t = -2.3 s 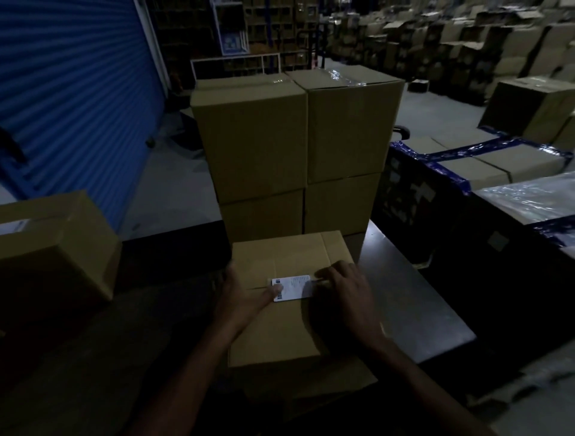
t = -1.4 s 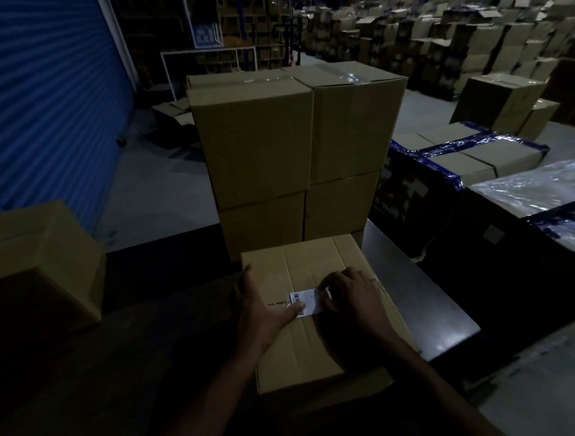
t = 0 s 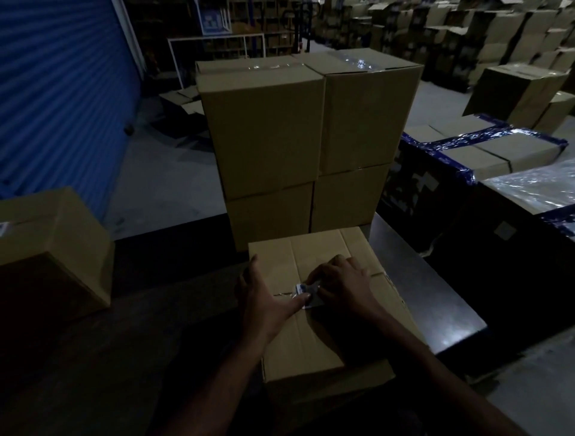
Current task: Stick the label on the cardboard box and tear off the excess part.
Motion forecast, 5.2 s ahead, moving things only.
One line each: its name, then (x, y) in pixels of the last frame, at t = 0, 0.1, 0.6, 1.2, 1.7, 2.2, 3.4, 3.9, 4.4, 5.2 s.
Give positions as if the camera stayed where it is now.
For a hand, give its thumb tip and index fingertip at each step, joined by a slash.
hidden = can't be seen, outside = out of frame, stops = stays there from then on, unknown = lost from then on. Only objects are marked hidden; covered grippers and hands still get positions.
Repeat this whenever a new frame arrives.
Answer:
small cardboard box: (325, 316) (325, 317) (326, 315) (323, 316) (321, 317) (326, 307) (331, 307) stops
white barcode label: (307, 295) (307, 294) (308, 292) (314, 293) (318, 292) (333, 292) (329, 287) stops
left hand: (308, 294)/(254, 252) (308, 294)/(255, 252) (308, 294)/(255, 252) (309, 296)/(255, 251) (309, 294)/(256, 253) (317, 320)/(264, 301) (326, 289)/(281, 246) (327, 288)/(282, 246) (326, 290)/(281, 246) (325, 286)/(275, 242)
right hand: (312, 285)/(307, 277) (310, 287)/(303, 277) (306, 283)/(299, 274) (326, 282)/(323, 277) (352, 295)/(355, 280) (366, 267)/(356, 261) (340, 281)/(343, 266) (340, 278)/(340, 266) (337, 287)/(344, 276) (365, 300)/(367, 288)

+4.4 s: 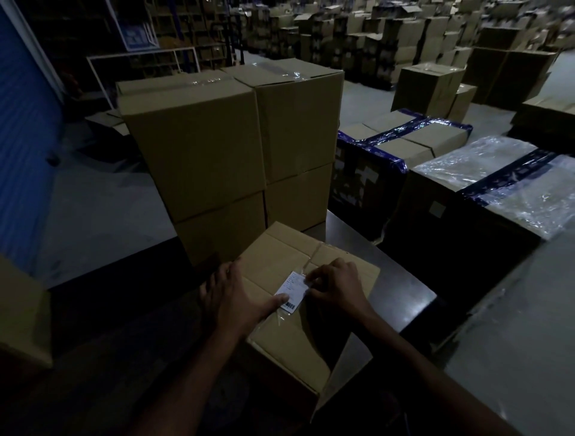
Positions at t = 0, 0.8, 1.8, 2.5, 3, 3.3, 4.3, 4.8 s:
small cardboard box: (295, 313) (295, 311) (300, 320) (302, 322) (302, 319) (306, 315) (300, 320) (302, 321)
white barcode label: (292, 291) (293, 289) (303, 294) (304, 294) (303, 293) (307, 287) (303, 295) (306, 298)
left hand: (288, 296)/(238, 261) (286, 293)/(231, 258) (299, 302)/(233, 259) (298, 302)/(235, 261) (294, 290)/(232, 256) (298, 275)/(252, 236) (297, 298)/(241, 264) (296, 297)/(242, 265)
right hand: (299, 291)/(305, 279) (326, 298)/(326, 286) (305, 281)/(310, 271) (307, 282)/(309, 273) (318, 303)/(324, 290) (322, 298)/(324, 290) (309, 296)/(315, 281) (316, 297)/(321, 294)

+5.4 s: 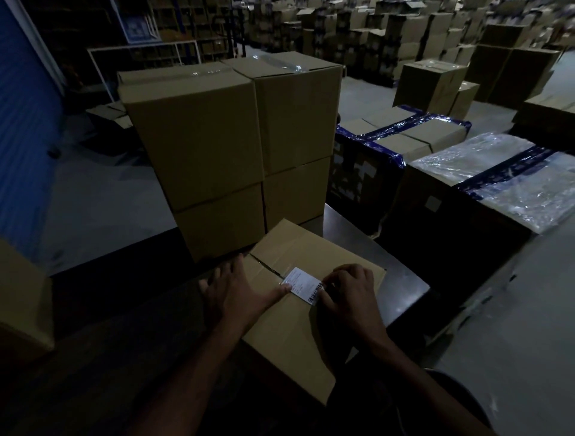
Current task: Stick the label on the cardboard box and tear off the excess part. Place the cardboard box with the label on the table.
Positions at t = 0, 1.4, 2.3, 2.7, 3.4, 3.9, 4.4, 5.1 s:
small cardboard box: (296, 307) (288, 297) (280, 291) (280, 291) (272, 306) (185, 336) (106, 273) (131, 260)
white barcode label: (304, 285) (364, 282) (478, 416) hidden hidden hidden hidden hidden
left hand: (291, 284)/(240, 253) (273, 259)/(262, 240) (477, 412)/(470, 371) (467, 327)/(448, 290) (265, 325)/(200, 309) (119, 348)/(76, 351) outside (94, 282)/(57, 251)
right hand: (319, 289)/(325, 280) (381, 288)/(377, 285) (479, 428)/(477, 433) (444, 350)/(443, 347) (329, 281)/(335, 266) (235, 330)/(241, 274) (139, 267)/(157, 222) (156, 261)/(145, 245)

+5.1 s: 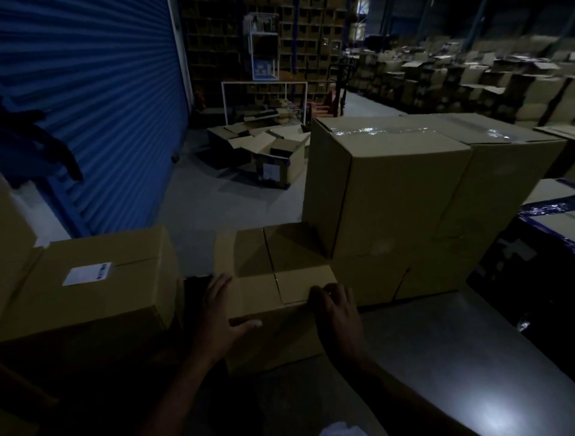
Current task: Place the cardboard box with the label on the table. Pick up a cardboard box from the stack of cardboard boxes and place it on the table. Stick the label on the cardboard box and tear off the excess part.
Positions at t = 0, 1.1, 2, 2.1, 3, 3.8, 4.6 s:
small cardboard box: (274, 295) (268, 262) stops
small cardboard box: (90, 301) (90, 301) (114, 304) (117, 307) (172, 420) (411, 418) (463, 406)
white barcode label: (87, 274) (87, 274) (88, 274) (90, 276) (147, 409) (438, 410) (481, 385)
left hand: (261, 320)/(230, 275) (222, 284)/(216, 256) (39, 328)/outside (37, 331)/outside outside outside (500, 391)/(421, 321)
right hand: (319, 314)/(313, 294) (287, 311)/(295, 276) (132, 319)/(148, 284) (133, 320)/(150, 283) (218, 402)/(238, 362) outside/(550, 433) (530, 399)/(530, 386)

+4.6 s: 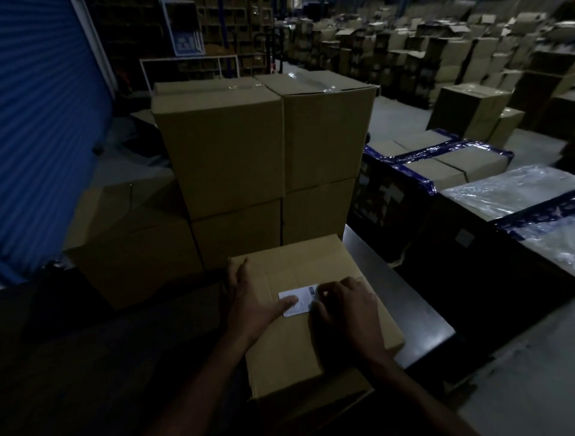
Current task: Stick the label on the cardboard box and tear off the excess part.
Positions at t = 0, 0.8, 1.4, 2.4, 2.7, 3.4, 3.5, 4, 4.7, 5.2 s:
small cardboard box: (310, 324) (304, 318) (303, 320) (298, 319) (298, 319) (302, 320) (305, 319) (323, 313) stops
white barcode label: (299, 300) (294, 298) (296, 299) (296, 298) (297, 298) (302, 300) (304, 297) (328, 294) stops
left hand: (296, 299)/(246, 257) (296, 298)/(261, 263) (298, 302)/(261, 263) (295, 297)/(261, 263) (294, 299)/(260, 264) (295, 290)/(268, 267) (294, 288)/(269, 264) (323, 297)/(291, 270) (322, 296)/(290, 276) (321, 296)/(288, 276)
right hand: (315, 299)/(320, 290) (313, 295)/(319, 280) (323, 295)/(326, 283) (326, 302)/(326, 293) (327, 300)/(329, 294) (332, 313)/(336, 307) (335, 309)/(337, 304) (359, 296)/(362, 293) stops

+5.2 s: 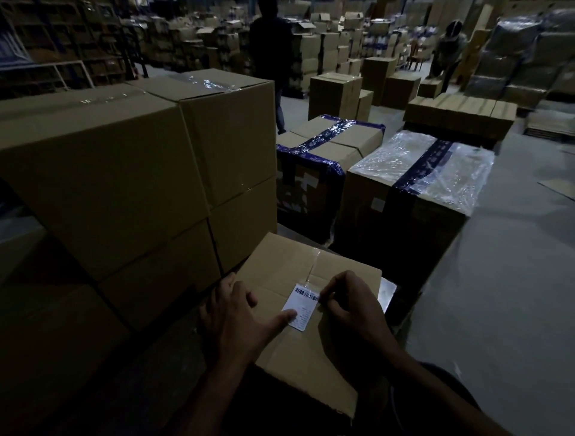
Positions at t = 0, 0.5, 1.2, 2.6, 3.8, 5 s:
left hand: (296, 312)/(251, 304) (295, 312)/(252, 305) (291, 304)/(252, 300) (293, 307)/(245, 271) (290, 300)/(228, 262) (295, 303)/(233, 264)
right hand: (327, 298)/(328, 290) (323, 300)/(321, 290) (335, 314)/(337, 306) (307, 305)/(309, 293) (319, 294)/(315, 286) (318, 305)/(327, 298)

